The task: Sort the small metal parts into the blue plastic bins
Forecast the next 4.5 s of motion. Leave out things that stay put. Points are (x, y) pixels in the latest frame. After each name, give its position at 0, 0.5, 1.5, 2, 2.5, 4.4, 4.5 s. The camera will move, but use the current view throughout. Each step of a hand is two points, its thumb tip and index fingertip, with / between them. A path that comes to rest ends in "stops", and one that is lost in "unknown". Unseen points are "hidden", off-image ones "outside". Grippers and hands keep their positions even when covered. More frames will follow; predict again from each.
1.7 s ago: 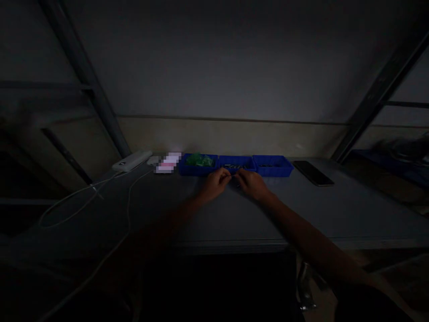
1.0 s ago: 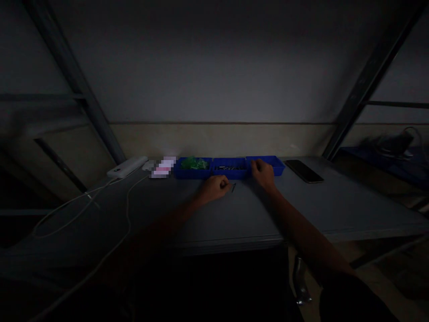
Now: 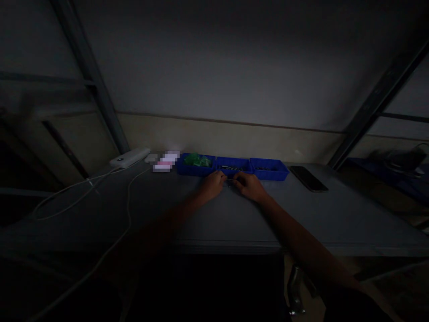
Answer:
pile of small metal parts: (267, 168) (267, 168) (267, 168) (267, 168) hidden (269, 177) (267, 177)
left hand: (225, 177)/(225, 182) (228, 176)/(229, 178) (227, 188)/(228, 188) (224, 176)/(228, 178) (227, 178)/(228, 171) (229, 159)/(227, 161) (229, 160)/(226, 160)
right hand: (235, 182)/(234, 180) (235, 177)/(235, 182) (265, 164)/(266, 167) (231, 183)/(230, 183) (250, 166)/(250, 174) (287, 171)/(288, 171) (286, 170)/(285, 170)

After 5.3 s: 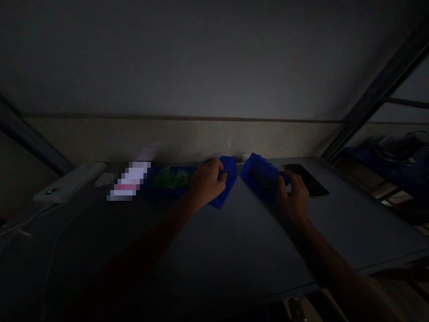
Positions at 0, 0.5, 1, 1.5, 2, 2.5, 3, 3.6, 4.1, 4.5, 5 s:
blue plastic bin: (263, 178) (262, 177) (264, 181) (279, 183) (282, 184) (281, 184) (276, 186) (279, 167) (276, 169) (272, 169) (275, 176)
pile of small metal parts: (263, 182) (258, 181) (259, 185) (274, 192) (276, 196) (277, 196) (269, 219) (260, 211) (266, 210) (274, 211) (272, 229)
left hand: (225, 173)/(222, 170) (223, 170)/(221, 165) (224, 170)/(222, 166) (224, 177)/(222, 171) (274, 248)/(277, 217) (255, 203)/(253, 191) (260, 200)/(251, 183) outside/(315, 280) (277, 224)/(274, 205) (271, 210)/(268, 194) (218, 186)/(215, 170)
right hand: (280, 177)/(279, 171) (276, 179)/(277, 173) (271, 187)/(286, 172) (288, 191)/(302, 180) (289, 190)/(302, 179) (286, 192)/(300, 178) (280, 197)/(293, 179) (290, 163)/(298, 167) (290, 161)/(291, 164) (294, 163)/(291, 163) (226, 191)/(229, 178)

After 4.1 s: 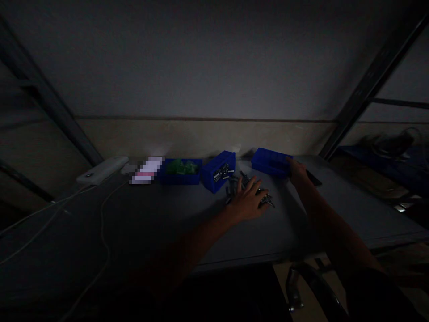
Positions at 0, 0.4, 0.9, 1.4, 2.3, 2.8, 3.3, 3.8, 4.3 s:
pile of small metal sleeves: (223, 173) (223, 173) (226, 175) (225, 178) (228, 186) (231, 192) (229, 198) stops
left hand: (270, 206)/(268, 192) (263, 193)/(262, 181) (219, 173)/(217, 160) (219, 174)/(217, 163) stops
right hand: (285, 156)/(286, 160) (289, 158)/(286, 159) (226, 181)/(230, 171) (224, 177)/(231, 169) (227, 171)/(228, 168) (235, 171)/(236, 170) (229, 172)/(227, 164) (228, 176)/(229, 168) (225, 177)/(224, 169)

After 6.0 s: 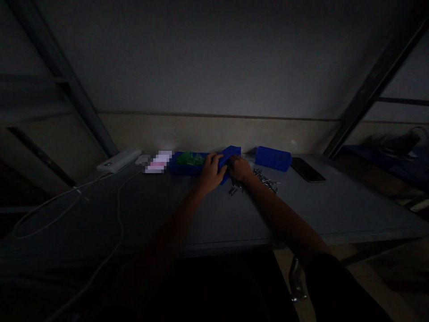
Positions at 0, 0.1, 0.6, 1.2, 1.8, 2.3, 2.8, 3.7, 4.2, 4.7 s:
right hand: (229, 167)/(227, 161) (229, 167)/(227, 161) (231, 168)/(230, 165) (231, 173)/(226, 163) (236, 173)/(233, 170) (234, 175)/(231, 170) (228, 177)/(223, 169) (228, 175)/(225, 166) (220, 176)/(223, 171) (221, 178)/(223, 175)

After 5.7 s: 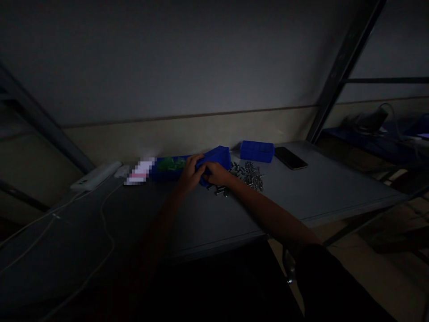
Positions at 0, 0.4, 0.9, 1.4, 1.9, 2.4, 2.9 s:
blue plastic bin: (212, 162) (214, 162) (214, 163) (214, 163) (214, 163) (210, 157) (213, 153)
pile of small metal sleeves: (220, 189) (220, 189) (220, 189) (220, 189) (219, 191) (220, 187) (224, 177)
left hand: (204, 164)/(204, 156) (203, 165)/(205, 156) (202, 165)/(204, 157) (203, 166)/(204, 156) (205, 167)/(205, 157) (206, 154)/(205, 146) (199, 143)/(200, 144)
right hand: (206, 175)/(200, 170) (204, 174)/(200, 174) (206, 179)/(201, 178) (207, 182)/(201, 180) (212, 186)/(207, 182) (220, 183)/(214, 181) (223, 167)/(222, 162)

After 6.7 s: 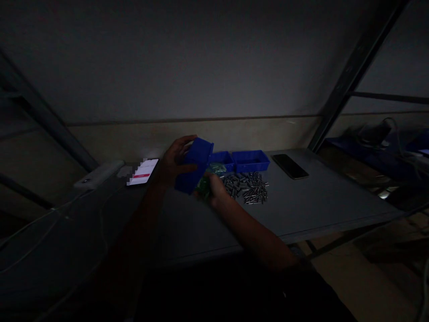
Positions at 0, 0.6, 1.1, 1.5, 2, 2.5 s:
blue plastic bin: (194, 165) (170, 162) (187, 172) (173, 157) (176, 164) (180, 169)
bunch of green plastic bags: (204, 186) (222, 187) (221, 194) (220, 198) stops
left hand: (199, 169)/(194, 139) (165, 149)/(167, 137) (193, 166)/(196, 151) (168, 151)/(164, 136) (166, 173)/(161, 151) (172, 181)/(164, 164)
right hand: (201, 170)/(199, 172) (221, 173)/(219, 174) unknown

